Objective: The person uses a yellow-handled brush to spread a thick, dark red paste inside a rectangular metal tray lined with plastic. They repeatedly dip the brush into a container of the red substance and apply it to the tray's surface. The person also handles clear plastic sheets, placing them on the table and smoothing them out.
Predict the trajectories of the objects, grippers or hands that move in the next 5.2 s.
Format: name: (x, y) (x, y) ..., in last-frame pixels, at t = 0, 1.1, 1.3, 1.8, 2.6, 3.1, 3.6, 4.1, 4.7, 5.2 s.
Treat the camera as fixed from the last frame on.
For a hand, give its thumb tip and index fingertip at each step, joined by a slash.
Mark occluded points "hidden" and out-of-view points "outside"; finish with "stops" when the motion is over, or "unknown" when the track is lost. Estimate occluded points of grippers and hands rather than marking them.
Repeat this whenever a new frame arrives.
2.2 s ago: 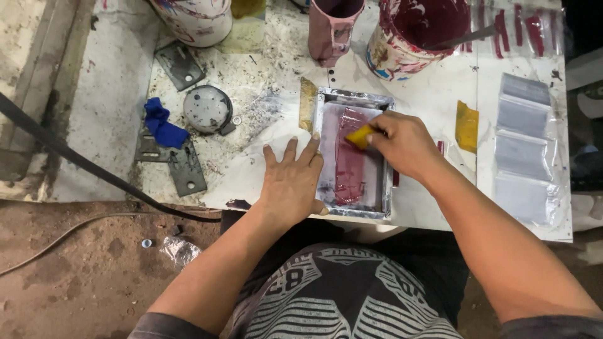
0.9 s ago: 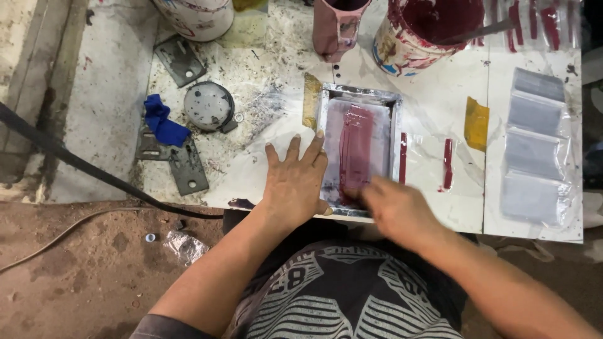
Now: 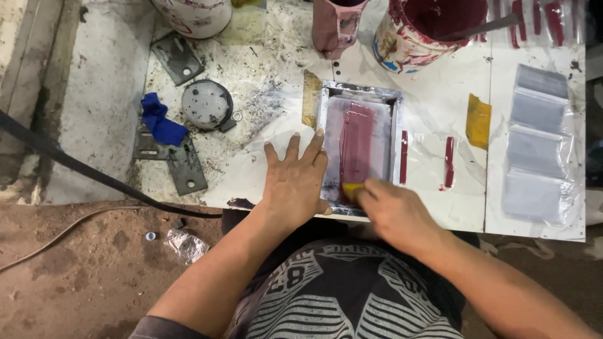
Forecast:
yellow squeegee: (352, 191) (354, 181) (354, 186) (361, 116) (357, 121) (354, 124) (354, 187) (356, 113) (356, 179) (358, 117)
right hand: (363, 202)/(365, 202) (362, 196)/(361, 195) (366, 197)/(366, 200) (368, 123)/(368, 116) (364, 184)/(365, 185) (359, 136)/(363, 139) (367, 193)/(368, 194) (364, 124)/(367, 123) (365, 192)/(364, 191) (366, 120)/(367, 116)

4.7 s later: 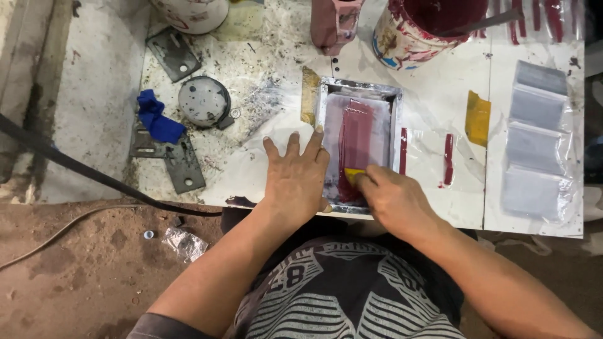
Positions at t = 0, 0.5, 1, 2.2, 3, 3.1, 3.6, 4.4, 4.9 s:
yellow squeegee: (354, 176) (356, 113) (350, 138) (359, 116) (360, 148) (363, 124) (352, 119) (361, 111) (352, 190)
right hand: (364, 189)/(363, 188) (364, 116)/(365, 113) (360, 147)/(362, 150) (366, 121)/(365, 114) (371, 155)/(370, 147) (371, 132)/(370, 123) (357, 132)/(361, 135) (368, 119)/(369, 112) (362, 200)/(363, 206)

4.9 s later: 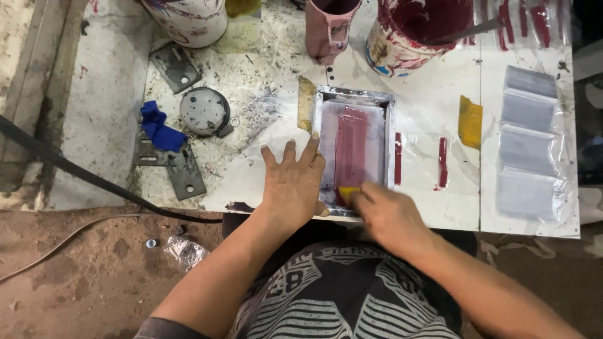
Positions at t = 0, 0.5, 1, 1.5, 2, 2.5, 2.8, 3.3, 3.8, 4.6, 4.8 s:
yellow squeegee: (349, 194) (362, 181) (353, 200) (353, 205) (355, 207) (355, 207) (355, 207) (339, 208) (244, 196) (224, 177) (226, 175)
rectangular metal screen frame: (352, 153) (352, 153) (352, 153) (352, 153) (352, 153) (352, 153) (350, 154) (339, 149) (233, 131) (222, 120) (225, 118)
left hand: (321, 209)/(317, 159) (320, 210)/(317, 160) (320, 209)/(318, 159) (322, 206)/(317, 158) (318, 162)/(309, 151) (320, 166)/(305, 165) (317, 167)/(303, 168) (305, 161)/(289, 164) (189, 148)/(177, 164) (176, 133)/(163, 136) (183, 126)/(169, 135)
right hand: (358, 203)/(359, 209) (364, 189)/(362, 180) (359, 208)/(361, 208) (352, 224)/(355, 213) (420, 201)/(423, 192) (479, 196)/(472, 186) (475, 199)/(468, 188) stops

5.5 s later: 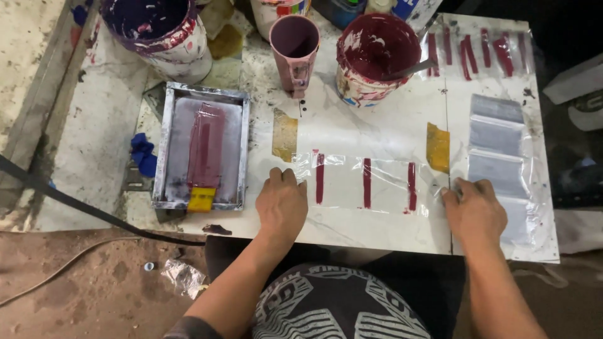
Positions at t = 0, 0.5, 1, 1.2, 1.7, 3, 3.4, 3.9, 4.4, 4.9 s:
clear plastic sheet with red stripes: (367, 183) (368, 183) (370, 184) (373, 184) (468, 137) (472, 58) stops
tub of dark red paste: (375, 58) (375, 58) (375, 58) (375, 58) (375, 58) (375, 58) (375, 58) (375, 64) (397, 82) (382, 77)
left hand: (300, 186)/(290, 186) (296, 179)/(288, 179) (298, 179)/(293, 186) (297, 181)/(294, 189) (395, 146)/(396, 148) (394, 180)/(391, 164) (366, 125)/(337, 97) (342, 106)/(336, 82) (350, 115)/(349, 90) (373, 121)/(343, 83)
right hand: (448, 190)/(460, 183) (448, 191)/(451, 192) (452, 192)/(455, 195) (462, 192)/(465, 196) (563, 135)/(561, 139) (500, 197)/(511, 181) (400, 113)/(422, 82) (376, 109)/(393, 76) (381, 130)/(403, 96) (388, 131)/(397, 105)

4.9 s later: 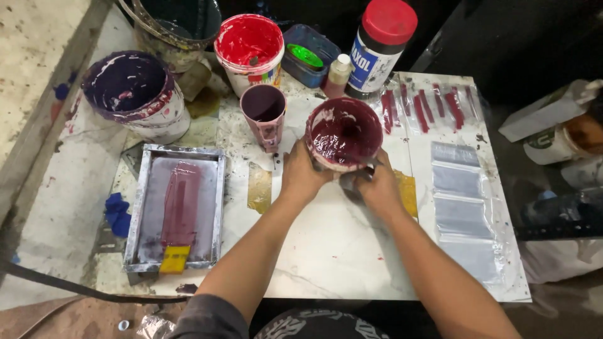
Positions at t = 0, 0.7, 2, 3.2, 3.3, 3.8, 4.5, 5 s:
tub of dark red paste: (343, 136) (334, 122) stops
blank clear plastic sheet: hidden (464, 215) (456, 217) (409, 244) (384, 231) (341, 235) (344, 238) (343, 241)
left hand: (338, 174)/(309, 140) (348, 205)/(342, 186) (378, 239)/(376, 228) (359, 198)/(356, 190) (329, 203)/(324, 198) (268, 242)/(268, 235) (267, 247)/(261, 232) (269, 247)/(264, 235)
right hand: (354, 182)/(359, 158) (442, 254)/(455, 238) (503, 259)/(505, 262) (466, 297)/(464, 273) (452, 278)/(451, 261) (413, 227)/(417, 210) (419, 243)/(426, 221) (416, 249)/(425, 226)

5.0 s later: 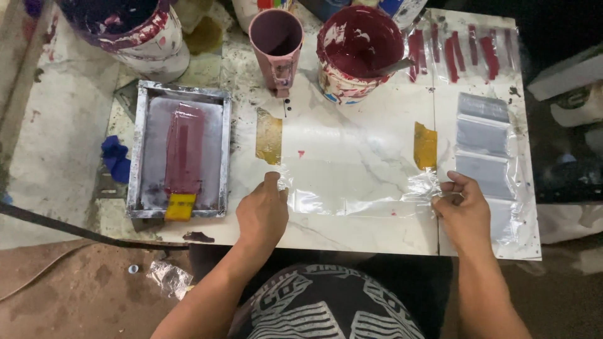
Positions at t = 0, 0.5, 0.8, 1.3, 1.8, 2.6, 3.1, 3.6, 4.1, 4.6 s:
left hand: (281, 192)/(276, 180) (279, 187)/(276, 185) (278, 185)/(276, 183) (282, 188)/(281, 179) (279, 183)/(281, 178) (280, 185)/(276, 184) (328, 209)/(321, 180) (324, 222)/(309, 188) (313, 226)/(300, 186) (305, 219)/(287, 180)
right hand: (436, 198)/(448, 175) (436, 200)/(444, 179) (435, 197)/(442, 177) (439, 195)/(446, 175) (441, 198)/(442, 185) (440, 198)/(437, 187) (443, 195)/(440, 182) (417, 201)/(420, 187) stops

